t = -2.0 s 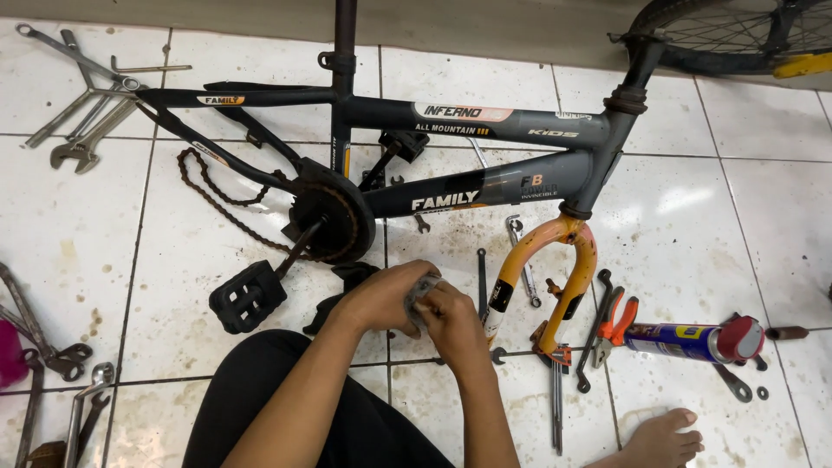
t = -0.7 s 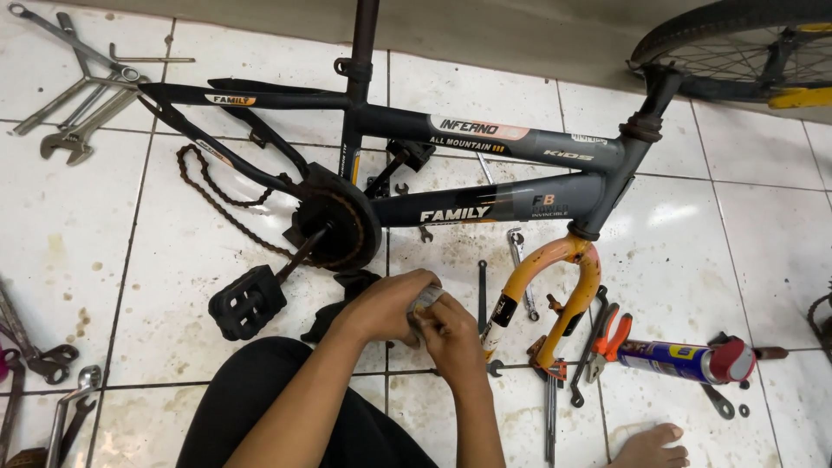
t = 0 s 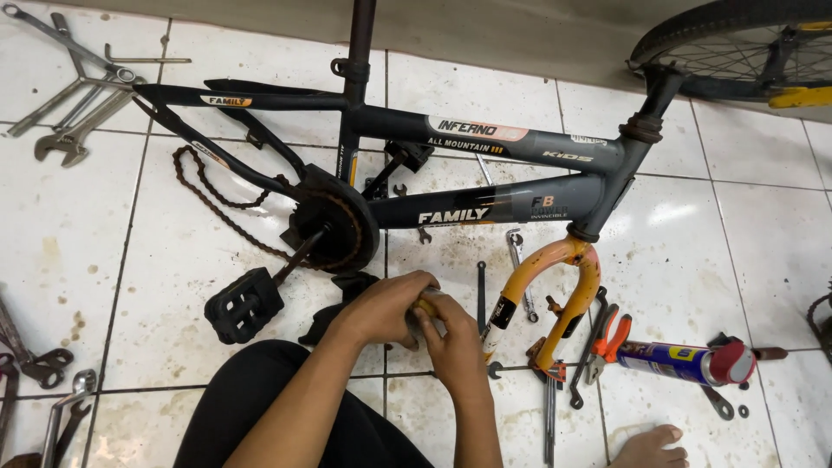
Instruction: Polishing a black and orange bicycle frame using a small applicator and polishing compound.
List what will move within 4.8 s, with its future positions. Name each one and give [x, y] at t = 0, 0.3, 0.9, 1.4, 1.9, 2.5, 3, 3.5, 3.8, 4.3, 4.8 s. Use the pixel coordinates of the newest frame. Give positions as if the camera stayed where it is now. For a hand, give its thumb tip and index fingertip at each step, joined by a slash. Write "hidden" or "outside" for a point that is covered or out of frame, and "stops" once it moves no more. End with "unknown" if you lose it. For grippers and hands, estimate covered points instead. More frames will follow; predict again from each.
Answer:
translucent polishing compound tub: [417, 319] [418, 312] [422, 307] [425, 300] [424, 298] [413, 307] [246, 291] [109, 311] [120, 313] [115, 314] [103, 314]
small yellow applicator sponge: [424, 307] [427, 303] [426, 313] [432, 312] [431, 306] [417, 309] [268, 275] [218, 291] [191, 300] [149, 313] [116, 315]
left hand: [414, 349]/[433, 296] [413, 346]/[432, 293] [408, 343]/[434, 282] [415, 335]/[440, 273] [413, 338]/[437, 278] [406, 337]/[423, 284] [261, 333]/[257, 245] [140, 337]/[111, 277] [146, 340]/[113, 287] [149, 344]/[106, 287] [129, 339]/[90, 287]
right hand: [420, 312]/[416, 295] [424, 310]/[417, 298] [424, 322]/[419, 299] [427, 308]/[421, 299] [429, 308]/[419, 301] [406, 313]/[405, 294] [265, 285]/[254, 271] [164, 311]/[159, 305] [144, 321]/[133, 311] [149, 321]/[138, 320] [119, 325]/[102, 316]

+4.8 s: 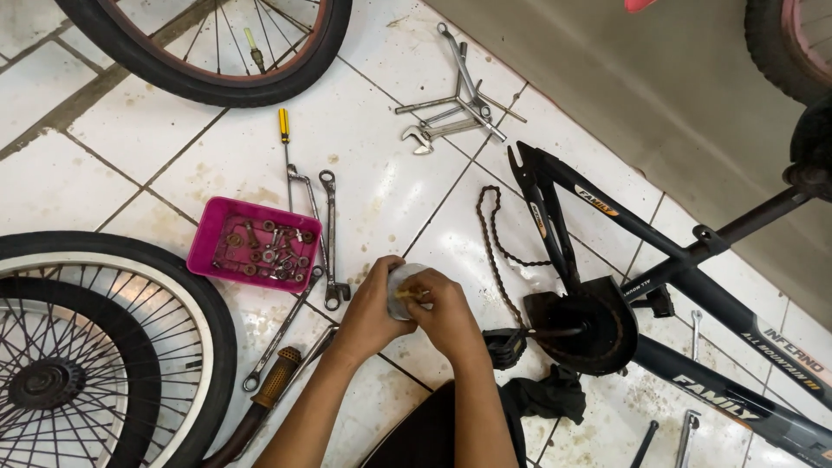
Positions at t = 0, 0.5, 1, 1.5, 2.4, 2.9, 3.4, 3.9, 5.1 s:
translucent polishing compound tub: [404, 290] [401, 289] [400, 290] [400, 288] [400, 289] [400, 289] [400, 290] [398, 294] [377, 286]
small yellow applicator sponge: [408, 294] [408, 295] [413, 292] [409, 292] [405, 295] [402, 297] [417, 293] [410, 293] [782, 436]
left hand: [413, 321]/[405, 264] [415, 324]/[405, 264] [410, 323]/[403, 261] [408, 320]/[401, 261] [408, 321]/[401, 262] [408, 324]/[400, 260] [409, 325]/[399, 257] [418, 342]/[398, 262] [688, 399]/[699, 348]
right hand: [407, 303]/[398, 288] [403, 299]/[396, 292] [404, 298]/[400, 287] [399, 304]/[399, 286] [391, 305]/[395, 301] [400, 299]/[396, 303] [408, 300]/[406, 297] [400, 303]/[399, 281] [767, 436]/[804, 433]

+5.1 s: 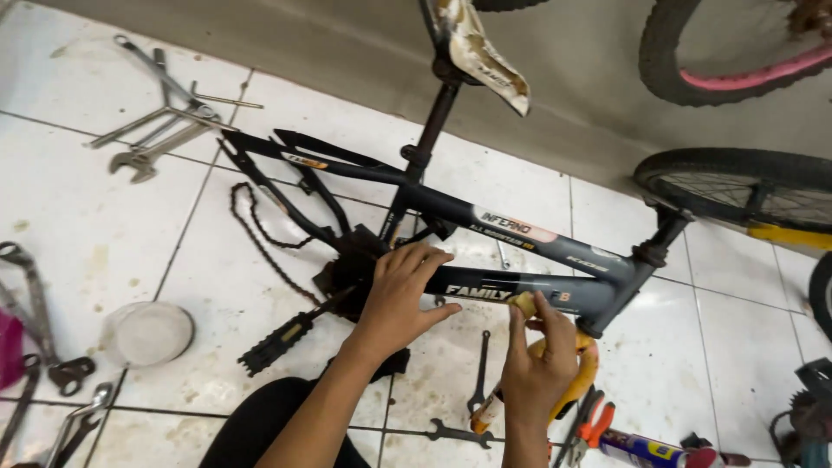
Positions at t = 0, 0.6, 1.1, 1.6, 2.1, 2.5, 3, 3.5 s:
small yellow applicator sponge: [524, 304] [511, 280] [461, 279] [464, 281] [525, 293] [613, 299] [621, 296] [636, 286]
left hand: [460, 308]/[452, 258] [416, 301]/[419, 249] [412, 304]/[417, 245] [413, 305]/[417, 244] [414, 304]/[418, 245] [416, 304]/[419, 247] [412, 304]/[421, 246] [424, 305]/[444, 250]
right hand: [516, 310]/[536, 294] [503, 289]/[505, 277] [458, 292]/[453, 281] [465, 293]/[460, 283] [518, 302]/[511, 294] [601, 307]/[601, 298] [616, 308]/[617, 298] [636, 293]/[639, 284]

